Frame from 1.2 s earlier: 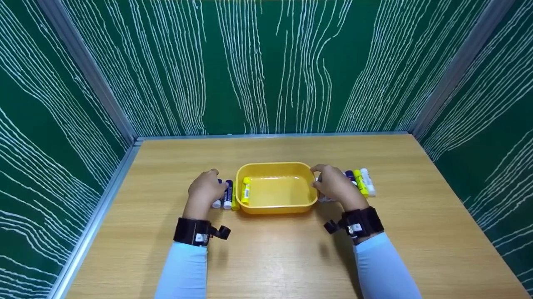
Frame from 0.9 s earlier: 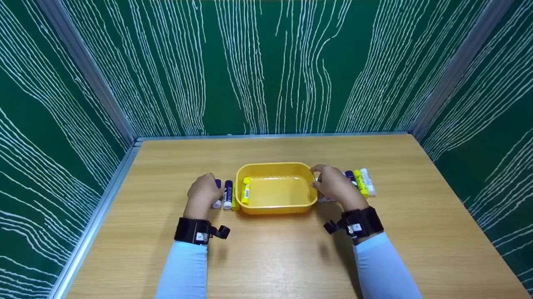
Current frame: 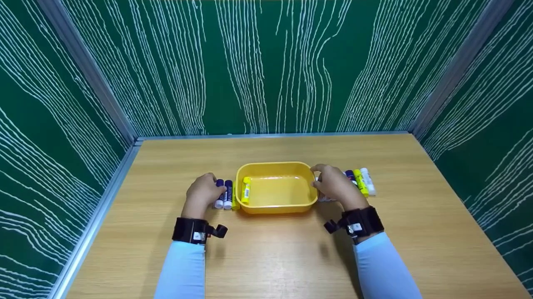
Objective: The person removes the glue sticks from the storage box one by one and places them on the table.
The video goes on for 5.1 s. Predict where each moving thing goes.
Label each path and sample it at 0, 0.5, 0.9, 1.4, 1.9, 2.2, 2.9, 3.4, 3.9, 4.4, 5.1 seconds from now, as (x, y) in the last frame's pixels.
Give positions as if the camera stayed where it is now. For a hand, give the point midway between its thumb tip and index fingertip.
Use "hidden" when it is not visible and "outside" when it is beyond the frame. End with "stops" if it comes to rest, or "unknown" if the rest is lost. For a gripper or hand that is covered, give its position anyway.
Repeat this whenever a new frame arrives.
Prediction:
yellow glue stick: (246, 189) (246, 189) (246, 189) hidden hidden hidden hidden (263, 173) (229, 165) (208, 175) hidden
left hand: (231, 183) (230, 179) (244, 170) (269, 181) (265, 179) (264, 181) (269, 190) (275, 168) (243, 161) (219, 171) unknown

